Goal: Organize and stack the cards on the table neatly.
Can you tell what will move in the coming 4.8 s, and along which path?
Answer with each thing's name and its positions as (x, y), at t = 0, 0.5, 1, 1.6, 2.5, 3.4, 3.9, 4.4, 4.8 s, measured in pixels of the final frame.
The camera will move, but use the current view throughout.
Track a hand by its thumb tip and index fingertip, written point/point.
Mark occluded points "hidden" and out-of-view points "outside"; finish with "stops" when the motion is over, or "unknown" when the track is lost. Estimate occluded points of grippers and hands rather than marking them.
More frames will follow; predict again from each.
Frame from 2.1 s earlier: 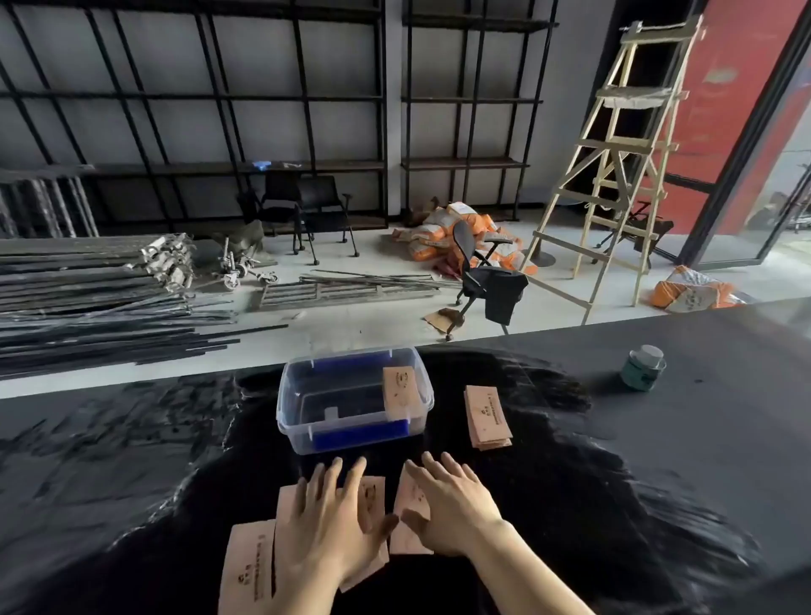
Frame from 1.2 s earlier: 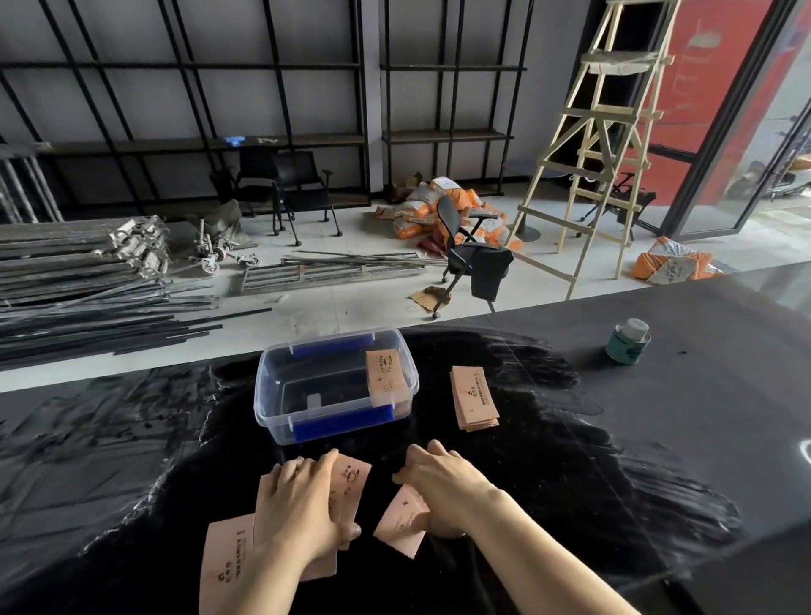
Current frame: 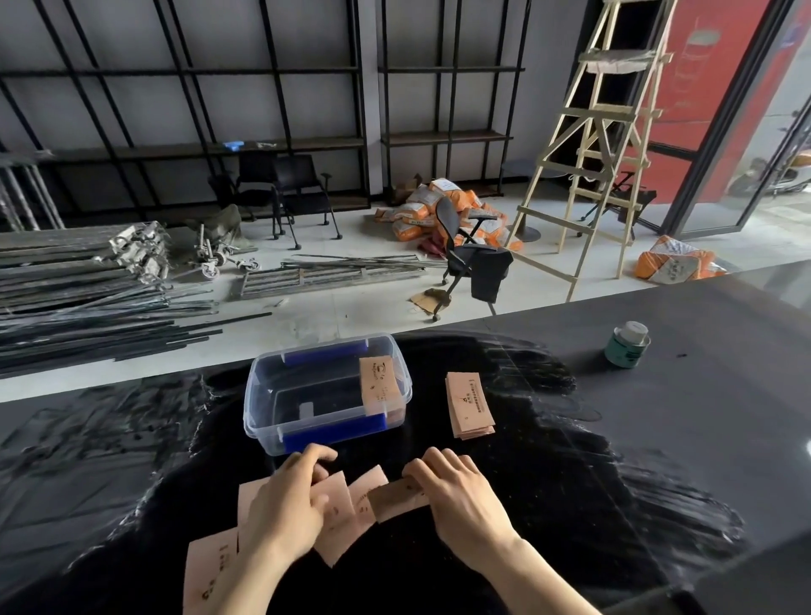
pinkish-brown printed card: (399, 497) (407, 495) (399, 498) (391, 508) (368, 504) (359, 500) (326, 500) (302, 515) (316, 496)
pinkish-brown printed card: (355, 512) (319, 519) (369, 477) hidden hidden hidden hidden hidden hidden
pinkish-brown printed card: (251, 512) (251, 512) (251, 512) (251, 512) (308, 502) hidden hidden hidden hidden
pinkish-brown printed card: (210, 574) (210, 574) (210, 574) (210, 574) (210, 574) (210, 574) (212, 593) (236, 521) hidden
left hand: (325, 499)/(336, 457) (400, 480)/(407, 450) (369, 487)/(383, 468) (352, 487)/(388, 470) (319, 505)/(319, 460) (352, 511)/(367, 475) (233, 543)/(184, 514) (235, 522)/(244, 468) (297, 497)/(302, 452)
right hand: (427, 501)/(403, 474) (422, 494)/(405, 439) (426, 503)/(405, 475) (418, 494)/(408, 437) (394, 501)/(385, 490) (376, 507)/(366, 454) (353, 501)/(346, 483) (326, 509)/(320, 489) (325, 495)/(317, 448)

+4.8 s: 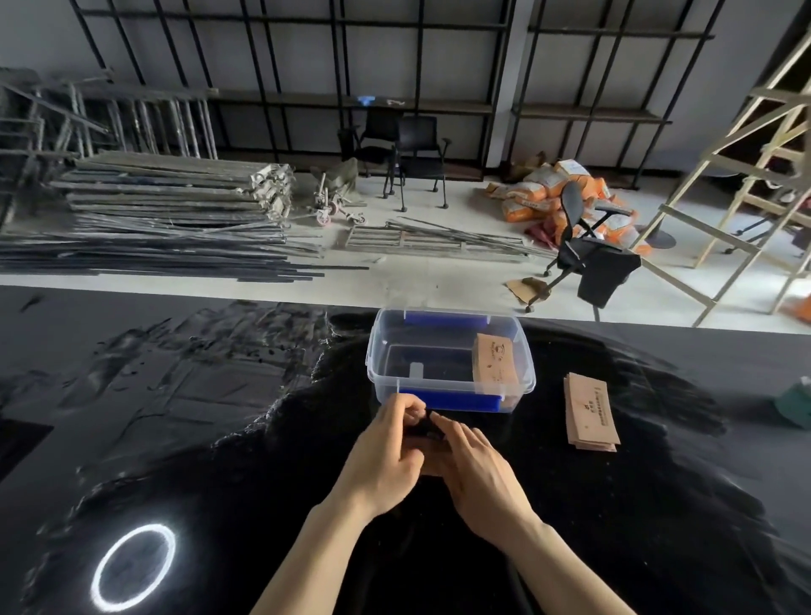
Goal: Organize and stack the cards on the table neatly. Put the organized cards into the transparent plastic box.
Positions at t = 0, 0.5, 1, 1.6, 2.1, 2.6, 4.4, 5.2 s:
stack of pinkish-brown cards: (590, 412) (590, 412) (590, 412) (590, 412) (606, 417) (520, 433) (459, 447) (418, 457)
pinkish-brown printed card: (428, 457) (451, 458) (591, 432) hidden hidden hidden hidden hidden
left hand: (412, 452)/(425, 411) (457, 461)/(449, 433) (586, 424)/(577, 421) (581, 390)/(545, 385) (611, 417)/(587, 401) (503, 454)/(509, 412) (433, 455)/(443, 436) (423, 464)/(423, 423)
right hand: (435, 458)/(434, 411) (453, 456)/(458, 412) (601, 430)/(623, 415) (611, 401)/(627, 398) (612, 426)/(608, 408) (531, 461)/(531, 419) (518, 419)/(473, 420) (454, 428)/(450, 445)

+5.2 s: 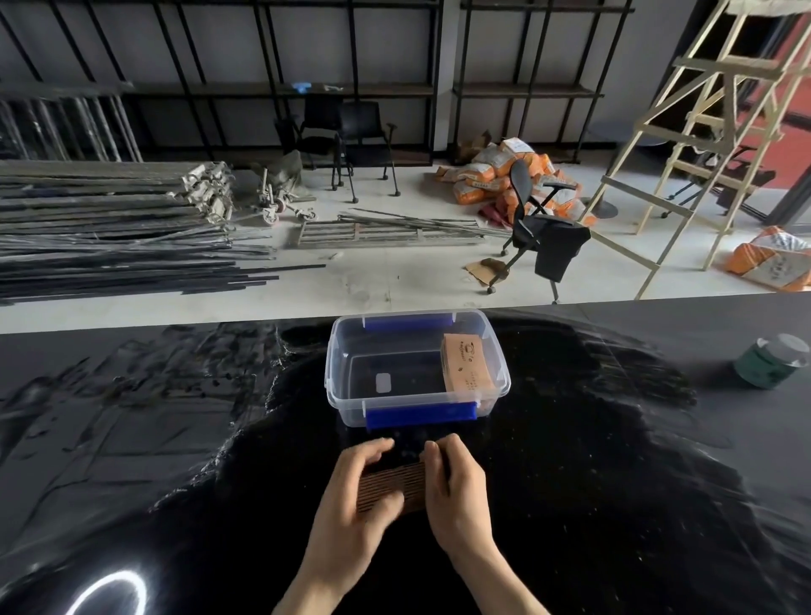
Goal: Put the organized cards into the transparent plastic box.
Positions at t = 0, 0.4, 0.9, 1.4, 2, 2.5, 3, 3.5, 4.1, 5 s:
clear plastic box with blue latches: (417, 368) (417, 368) (417, 368) (417, 368) (417, 368) (416, 367) (417, 379) (415, 415) stops
stack of pinkish-brown cards: (394, 488) (403, 486) (408, 486) (411, 485) (413, 452) (404, 446) (386, 413) (408, 393) (431, 415) (434, 418)
left hand: (399, 498)/(396, 449) (358, 441)/(378, 431) (363, 459)/(389, 455) (409, 499)/(426, 447) (416, 457)/(399, 441) (398, 446)/(390, 430) (387, 407)/(376, 401) (407, 379)/(399, 380) (436, 408)/(399, 400) (439, 402)/(410, 397)
right hand: (430, 446)/(428, 467) (435, 443)/(427, 466) (443, 442)/(431, 469) (441, 445)/(429, 472) (419, 457)/(428, 426) (428, 425)/(434, 392) (427, 452)/(424, 395) (545, 411)/(553, 379) (529, 434)/(548, 399) (528, 434)/(548, 398)

